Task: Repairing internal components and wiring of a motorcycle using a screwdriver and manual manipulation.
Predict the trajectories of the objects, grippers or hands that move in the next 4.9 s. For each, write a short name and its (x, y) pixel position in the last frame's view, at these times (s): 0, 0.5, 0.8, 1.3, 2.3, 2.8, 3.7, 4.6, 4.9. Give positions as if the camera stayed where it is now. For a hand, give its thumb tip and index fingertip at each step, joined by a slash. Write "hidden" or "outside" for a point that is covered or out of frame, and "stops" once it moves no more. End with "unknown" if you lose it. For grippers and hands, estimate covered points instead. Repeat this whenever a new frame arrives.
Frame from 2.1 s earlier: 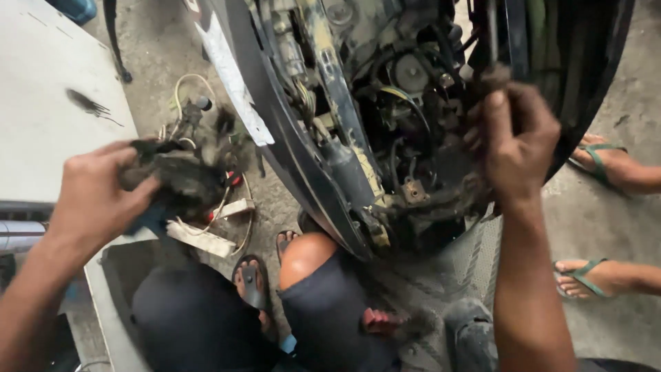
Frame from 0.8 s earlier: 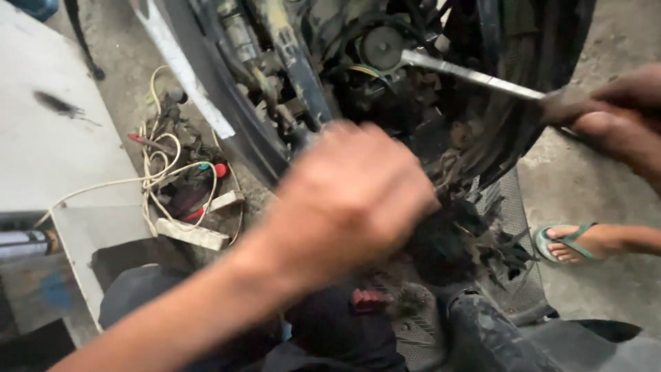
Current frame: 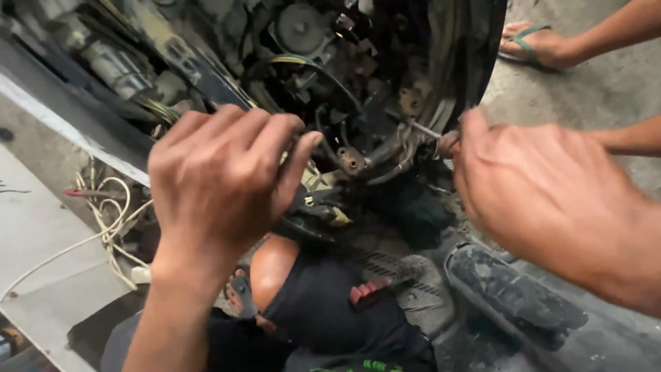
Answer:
orange-handled screwdriver: (449, 144) (404, 174) (363, 197) (341, 186) (371, 180) (388, 180) (391, 172) (408, 164) (415, 154)
left hand: (318, 121)/(285, 140) (299, 138)/(251, 170) (277, 159)/(234, 190) (251, 158)/(221, 196) (285, 145)/(248, 154) (351, 132)/(345, 121) (347, 133)/(343, 125) (334, 132)/(330, 131) (324, 139)/(323, 135)
right hand: (462, 154)/(493, 160) (407, 183)/(440, 205) (364, 222)/(370, 214) (339, 197)/(353, 216) (376, 194)/(380, 208) (396, 203)/(391, 186) (395, 194)/(396, 168) (416, 186)/(444, 174) (420, 165)/(448, 139)

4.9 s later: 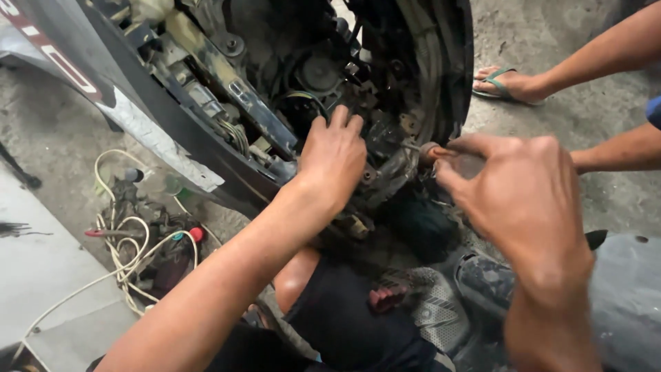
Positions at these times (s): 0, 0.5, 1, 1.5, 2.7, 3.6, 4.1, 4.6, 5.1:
orange-handled screwdriver: (431, 153) (423, 161) (428, 155) (433, 155) (426, 160) (432, 155) (433, 161) (425, 164) (467, 166)
right hand: (437, 160)/(454, 141) (419, 167)/(453, 151) (433, 159)/(458, 147) (453, 174)/(470, 149) (425, 161)/(438, 156) (436, 159)/(449, 150) (434, 165)/(445, 161) (433, 163)/(446, 170) (480, 173)/(482, 169)

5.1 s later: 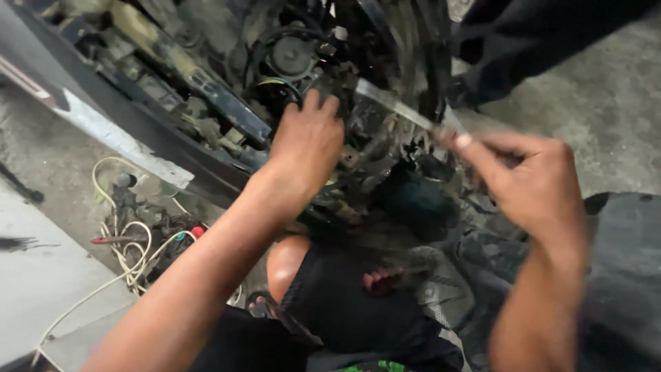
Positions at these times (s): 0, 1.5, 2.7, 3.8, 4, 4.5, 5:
orange-handled screwdriver: (444, 135) hidden (433, 149) (428, 169) (431, 158) (437, 154) (435, 153)
left hand: (332, 135)/(329, 133) (333, 145)/(334, 134) (344, 146)/(342, 136) (341, 148)/(335, 139) stops

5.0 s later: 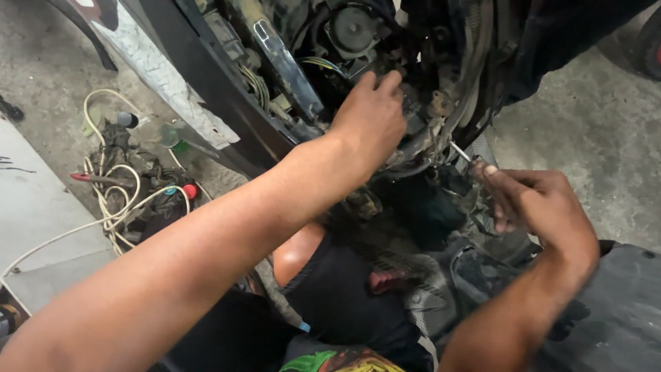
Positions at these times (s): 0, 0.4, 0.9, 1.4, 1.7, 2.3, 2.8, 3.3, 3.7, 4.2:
orange-handled screwdriver: (478, 166) (483, 165) (484, 171) (504, 170) (480, 157) (483, 152) (475, 162) (476, 161) (477, 159) (481, 144)
left hand: (378, 142)/(380, 127) (377, 146)/(378, 130) (382, 140)/(378, 130) (386, 130)/(382, 125) (381, 131)/(379, 123) (386, 123)/(382, 122) (384, 129)/(379, 124) (381, 126)/(373, 125) stops
right hand: (491, 171)/(479, 174) (498, 163)/(485, 175) (492, 172)/(477, 186) (508, 169)/(503, 187) (481, 165)/(487, 157) (478, 163)/(478, 156) (477, 168)/(477, 161) (481, 167)/(471, 163) (482, 165)/(477, 162) (481, 153)/(484, 144)

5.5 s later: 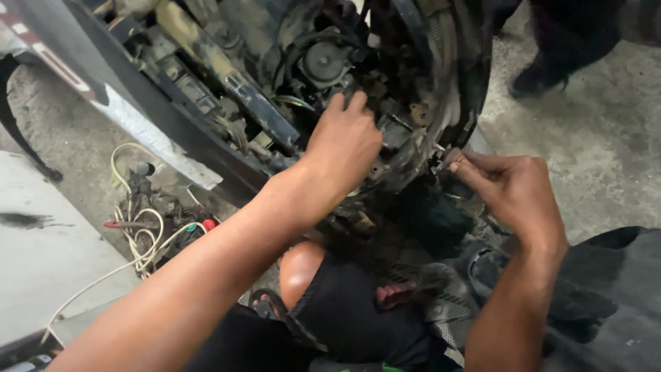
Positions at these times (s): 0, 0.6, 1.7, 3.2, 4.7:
orange-handled screwdriver: (453, 158) (444, 163) (451, 174) (449, 186) (462, 163)
right hand: (452, 170)/(454, 159) (447, 157)/(451, 192) (454, 178)/(456, 173) (452, 190)/(452, 188) (464, 166)/(466, 169)

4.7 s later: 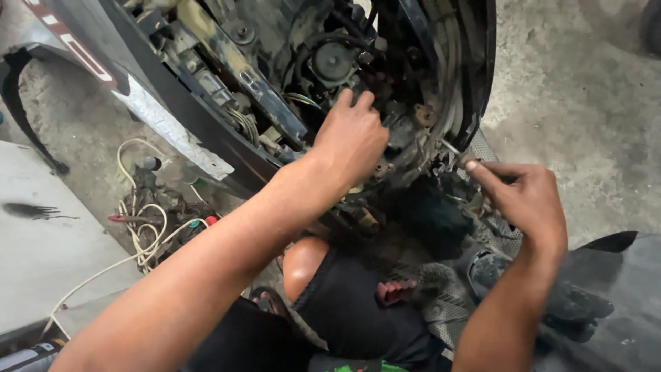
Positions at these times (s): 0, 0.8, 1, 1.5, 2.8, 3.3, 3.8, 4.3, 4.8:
orange-handled screwdriver: (466, 161) (443, 174) (452, 182) (578, 191) (598, 129) (606, 105) (526, 111) (456, 116) (521, 183)
left hand: (368, 146)/(365, 147) (366, 152)/(363, 151) (372, 156)/(364, 147) (440, 149)/(428, 88) (216, 288)/(238, 277) (231, 285)/(246, 253) (353, 106)/(354, 114) (346, 128)/(364, 101) (339, 135)/(342, 125)
right hand: (468, 164)/(470, 167) (444, 185)/(448, 173) (456, 188)/(457, 180) (586, 204)/(578, 185) (597, 131)/(575, 98) (625, 136)/(606, 107) unknown

